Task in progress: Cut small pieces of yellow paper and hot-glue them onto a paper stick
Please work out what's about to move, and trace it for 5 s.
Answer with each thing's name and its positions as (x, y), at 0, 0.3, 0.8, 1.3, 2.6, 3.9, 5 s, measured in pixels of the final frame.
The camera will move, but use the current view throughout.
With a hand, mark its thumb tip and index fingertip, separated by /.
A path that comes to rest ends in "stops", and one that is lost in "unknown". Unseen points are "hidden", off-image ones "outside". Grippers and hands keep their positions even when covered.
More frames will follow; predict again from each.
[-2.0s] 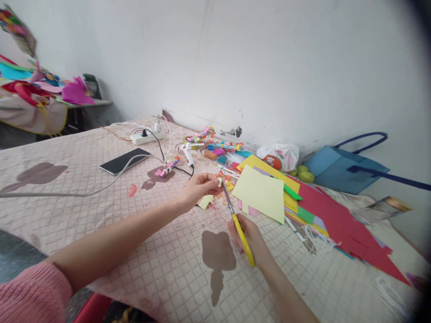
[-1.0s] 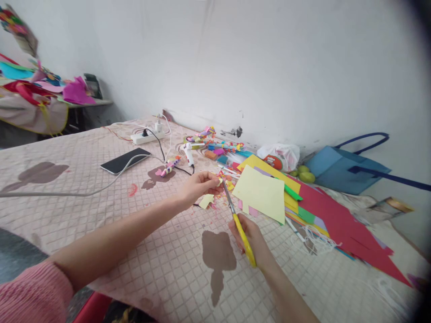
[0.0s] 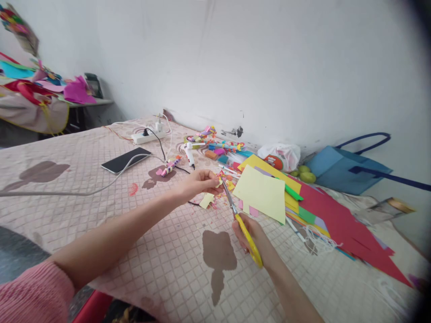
scissors with yellow and red handles: (239, 219) (239, 219) (239, 220) hidden (263, 215) stops
small yellow paper cutout: (220, 181) (220, 182) (220, 182) (219, 182) (234, 216) (202, 217) (194, 204)
left hand: (223, 183)/(217, 185) (222, 183)/(217, 185) (222, 183)/(218, 185) (223, 183)/(218, 185) (238, 224)/(231, 215) (206, 215)/(200, 216) (198, 201)/(193, 202)

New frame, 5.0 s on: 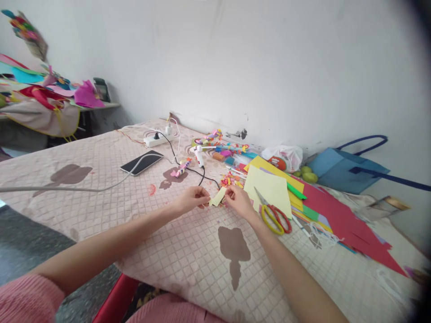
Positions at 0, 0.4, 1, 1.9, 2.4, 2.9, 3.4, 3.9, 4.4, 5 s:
small yellow paper cutout: (209, 203) (210, 200) (215, 193) (195, 193) (174, 172) (178, 169) (180, 168) (181, 176) (179, 178) (193, 183)
white hot glue gun: (199, 153) (199, 153) (199, 153) (199, 153) (199, 153) (197, 152) (202, 147) (202, 153) (213, 156) (217, 157)
decorated purple paper stick: (182, 168) (182, 168) (182, 168) (182, 168) (182, 168) (182, 168) (183, 164) (184, 174) (191, 181) (192, 181)
left hand: (213, 199)/(208, 200) (214, 198)/(209, 199) (216, 195)/(213, 195) (197, 191)/(195, 191) (174, 172)/(173, 172) (180, 167)/(178, 171) (180, 167)/(179, 170) (184, 173)/(182, 176) (180, 178)/(179, 179) (195, 182)/(196, 183)
right hand: (229, 196)/(226, 196) (229, 198)/(226, 198) (221, 195)/(220, 196) (210, 186)/(211, 191) (201, 165)/(205, 164) (193, 161)/(198, 160) (197, 152)/(196, 154) (196, 157)/(197, 160) (207, 160)/(208, 163) (212, 161)/(211, 165)

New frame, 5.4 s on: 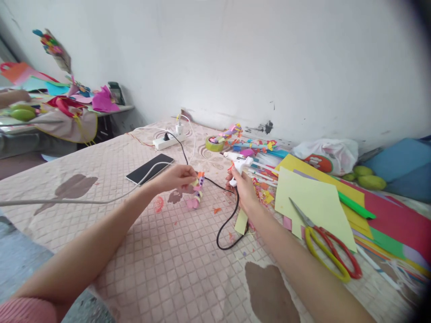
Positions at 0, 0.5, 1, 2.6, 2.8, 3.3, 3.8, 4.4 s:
small yellow paper cutout: (195, 183) (185, 199) (185, 199) (185, 199) (185, 199) (185, 197) (189, 192) (195, 190)
white hot glue gun: (239, 162) (235, 165) (236, 165) (238, 165) (238, 166) (243, 162) (246, 165) (253, 181)
decorated purple paper stick: (199, 189) (198, 191) (200, 184) (210, 196) stops
left hand: (197, 181)/(196, 181) (191, 193)/(188, 193) (203, 200)/(198, 187) (202, 193)/(201, 192) (193, 192)/(190, 191) (187, 193)/(182, 194) (187, 189)/(185, 192) (195, 188)/(195, 187)
right hand: (232, 168)/(231, 172) (230, 170)/(229, 176) (230, 170)/(228, 176) (228, 174)/(228, 175) (227, 174)/(228, 175) (232, 171)/(232, 173) (239, 176)/(238, 179) (249, 195)/(251, 202)

